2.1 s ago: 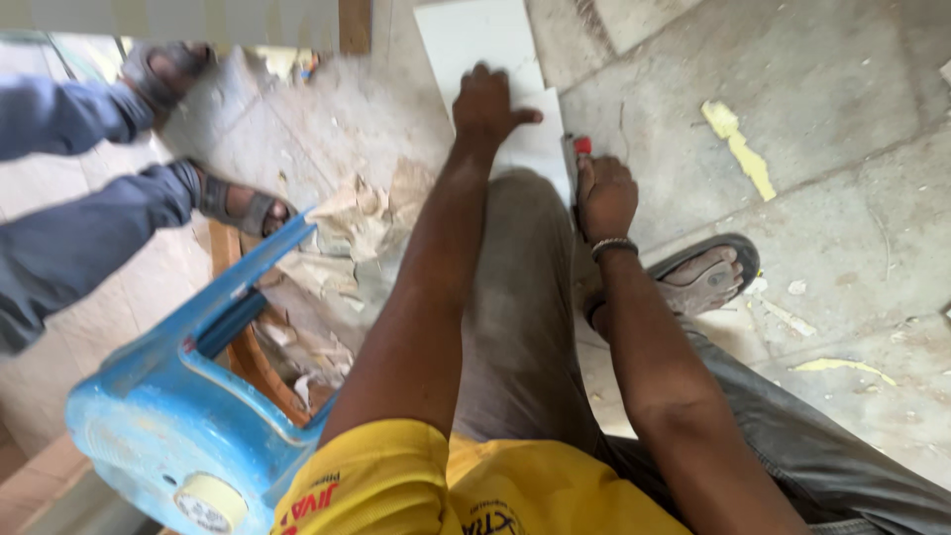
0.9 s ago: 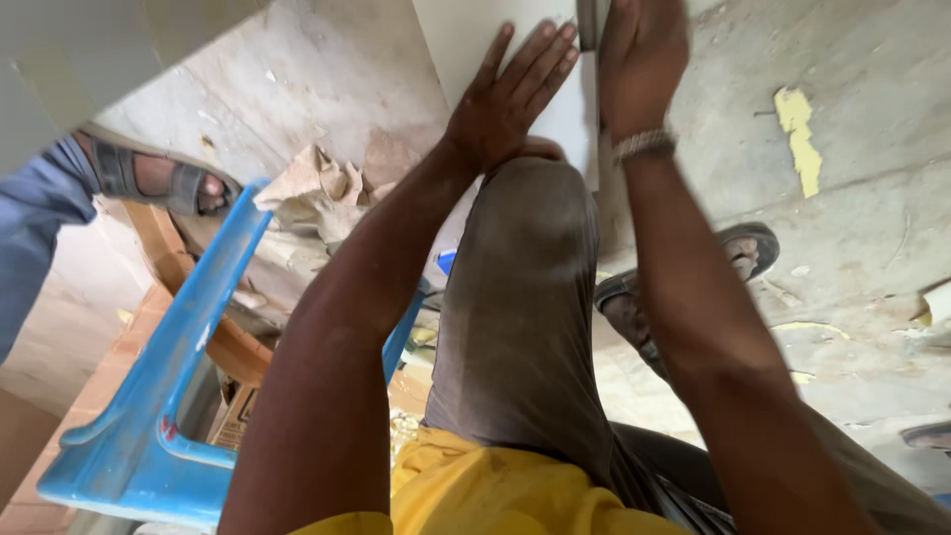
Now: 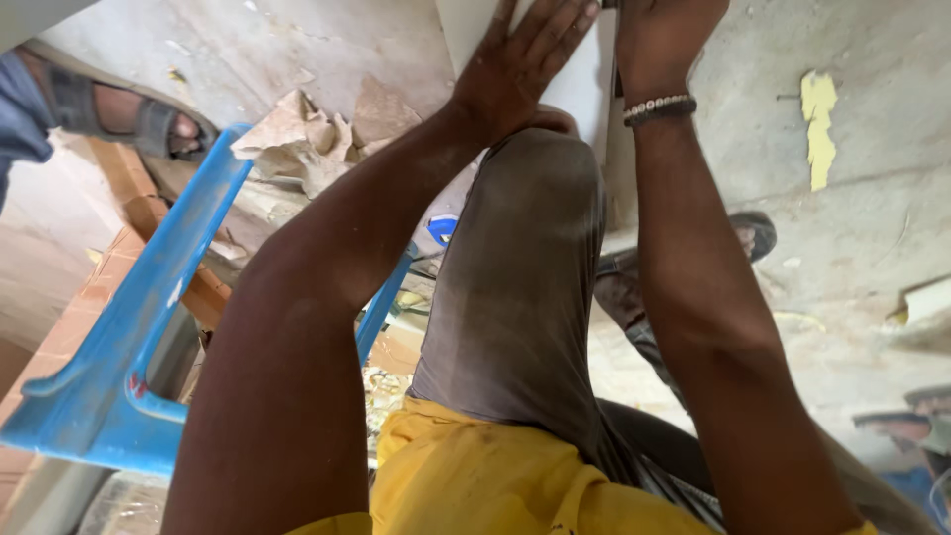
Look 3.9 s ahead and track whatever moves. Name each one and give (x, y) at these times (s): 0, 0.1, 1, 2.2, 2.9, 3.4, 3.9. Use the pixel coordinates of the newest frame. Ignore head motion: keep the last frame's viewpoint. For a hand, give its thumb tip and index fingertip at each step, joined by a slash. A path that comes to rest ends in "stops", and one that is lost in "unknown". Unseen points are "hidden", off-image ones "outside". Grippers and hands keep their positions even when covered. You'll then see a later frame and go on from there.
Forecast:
metal hand plane with red knob: (614, 12) (629, 32) (633, 62) (631, 49) (621, 165) (619, 171) hidden
left hand: (575, 132)/(586, 10) (570, 125)/(580, 7) (576, 126)/(592, 5) (570, 142)/(585, 24) (577, 129)/(592, 6) (580, 127)/outside (605, 108)/outside
right hand: outside/(643, 5) (650, 27)/(643, 40) (642, 87)/(634, 77) (649, 66)/(640, 65) (634, 128)/(619, 109) (632, 113)/(621, 102) unknown

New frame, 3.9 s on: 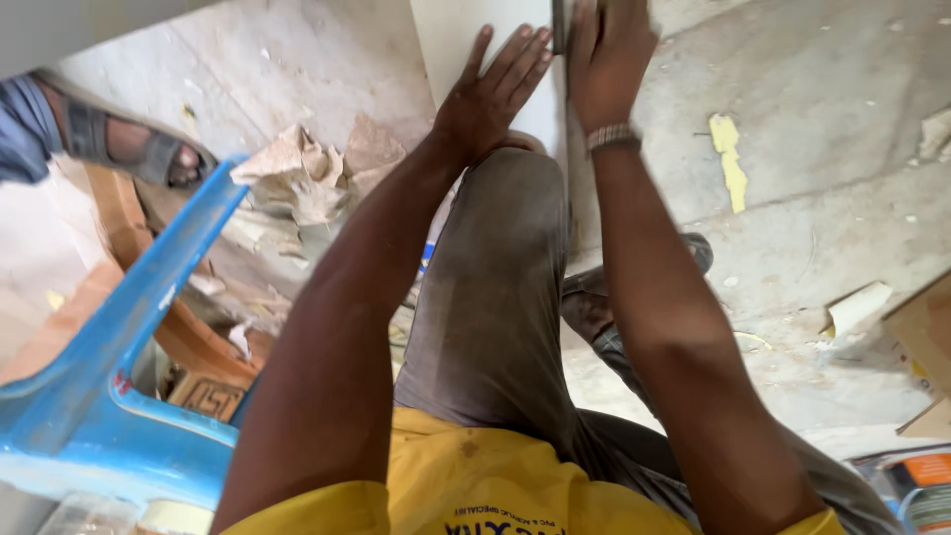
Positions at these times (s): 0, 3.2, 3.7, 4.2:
small white laminate piece: (538, 116) outside outside outside
left hand: (560, 146)/(559, 34) (255, 23)/(307, 61) (237, 54)/(283, 74) (268, 57)/(291, 93)

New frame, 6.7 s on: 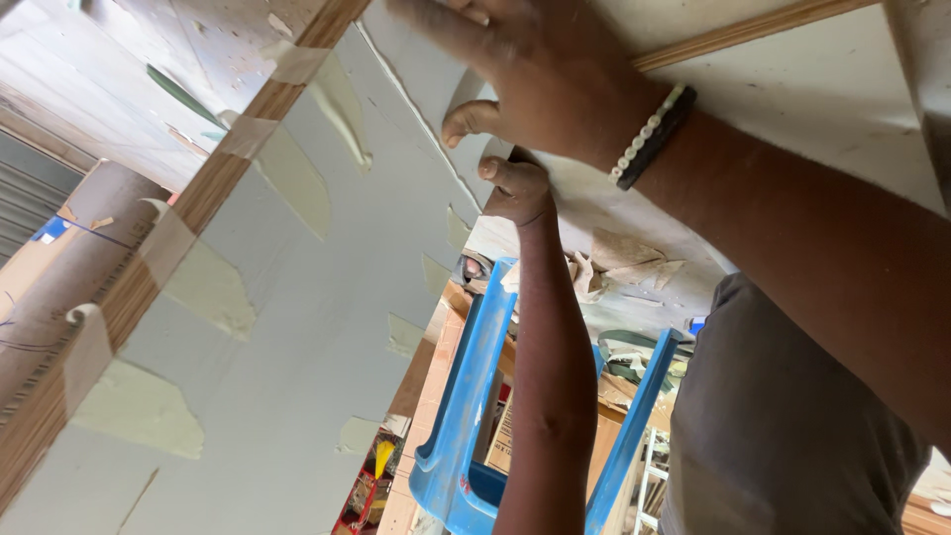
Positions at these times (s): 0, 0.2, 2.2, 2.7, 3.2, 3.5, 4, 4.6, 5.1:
small white laminate piece: (473, 141) (477, 149) (828, 164) outside outside outside outside outside outside
left hand: (489, 166)/(446, 134) (496, 155)/(456, 126) (688, 226)/(698, 204) (769, 534)/(764, 490) outside outside outside outside outside
right hand: (452, 118)/outside (465, 116)/(379, 62) outside unknown

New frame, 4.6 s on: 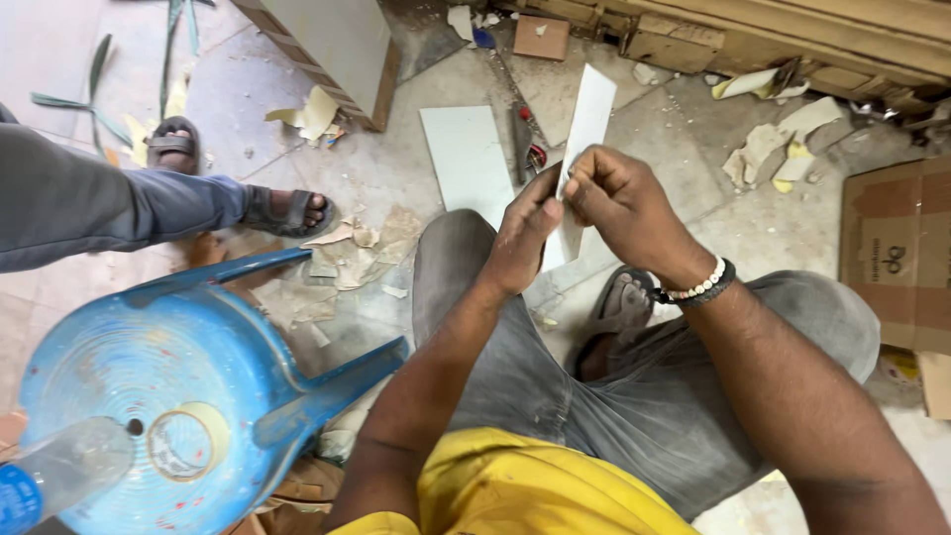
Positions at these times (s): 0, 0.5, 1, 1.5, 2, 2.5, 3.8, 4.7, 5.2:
small white laminate piece: (582, 149) (514, 161) (548, 180) (487, 182) (482, 186) (523, 187) (547, 220) (613, 225) (588, 222)
left hand: (542, 198)/(569, 166) (499, 235)/(513, 157) (552, 260)/(532, 170) (472, 226)/(504, 182) (467, 206)/(494, 160) (489, 203)/(548, 188) (521, 207)/(567, 220) (586, 224)/(614, 259) (566, 221)/(594, 244)
right hand: (570, 177)/(579, 193) (529, 220)/(533, 214) (552, 237)/(558, 238) (496, 233)/(507, 243) (543, 227)/(527, 222) (524, 248)/(515, 222) (548, 284)/(544, 258) (568, 292)/(562, 263) (547, 293)/(546, 265)

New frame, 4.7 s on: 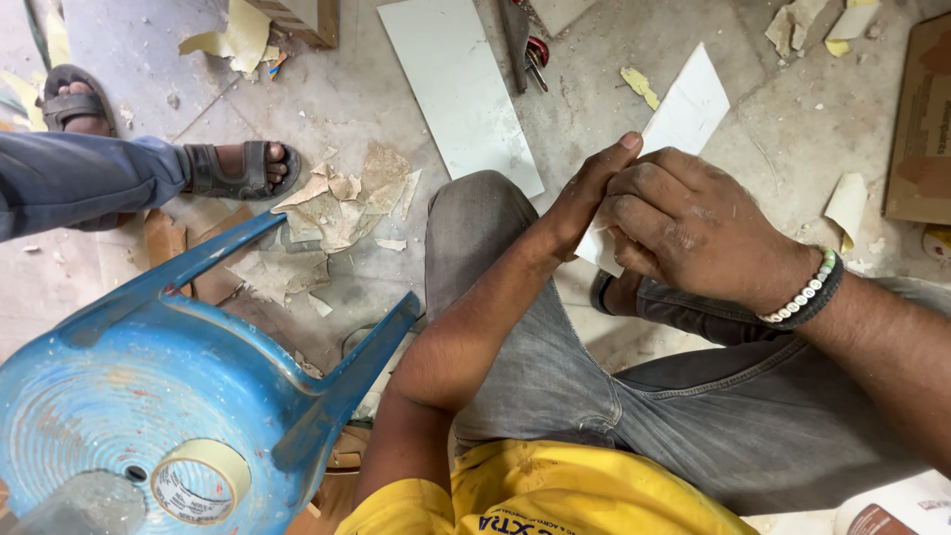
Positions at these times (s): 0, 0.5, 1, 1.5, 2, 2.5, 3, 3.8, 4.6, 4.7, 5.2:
small white laminate piece: (666, 141) (628, 141) (629, 141) (645, 144) (645, 138) (630, 133) (643, 148) (631, 132) (663, 163) (662, 164) (592, 119)
left hand: (623, 142)/(657, 181) (593, 140)/(624, 161) (601, 144)/(626, 184) (610, 136)/(634, 160) (610, 129)/(649, 155) (608, 148)/(641, 126) (624, 186)/(647, 134) (597, 151)/(636, 120) (644, 188)/(671, 147) (641, 184)/(673, 149) (562, 128)/(635, 103)
right hand: (616, 240)/(608, 207) (591, 246)/(587, 211) (582, 268)/(585, 221) (585, 268)/(597, 240) (597, 252)/(610, 230) (613, 231)/(642, 179) (630, 203)/(654, 200) (651, 185)/(662, 156) (662, 187)/(676, 176) (661, 186)/(675, 181) (727, 134)/(736, 155)

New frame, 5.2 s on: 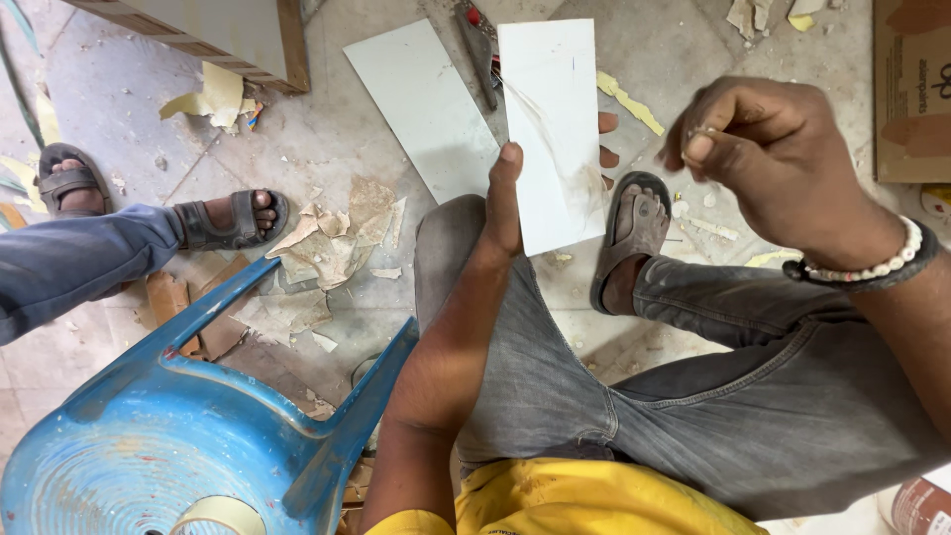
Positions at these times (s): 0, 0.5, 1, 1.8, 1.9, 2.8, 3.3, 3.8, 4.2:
small white laminate piece: (553, 137) (616, 166) (628, 174) (525, 75) (528, 71) (594, 1) outside (620, 86) (526, 98)
left hand: (522, 152)/(595, 113) (596, 189)/(623, 135) (624, 209)/(635, 137) outside outside unknown
right hand: (681, 140)/(693, 159) (657, 163)/(657, 151) (629, 180)/(651, 166) (538, 10)/(553, 23) outside unknown

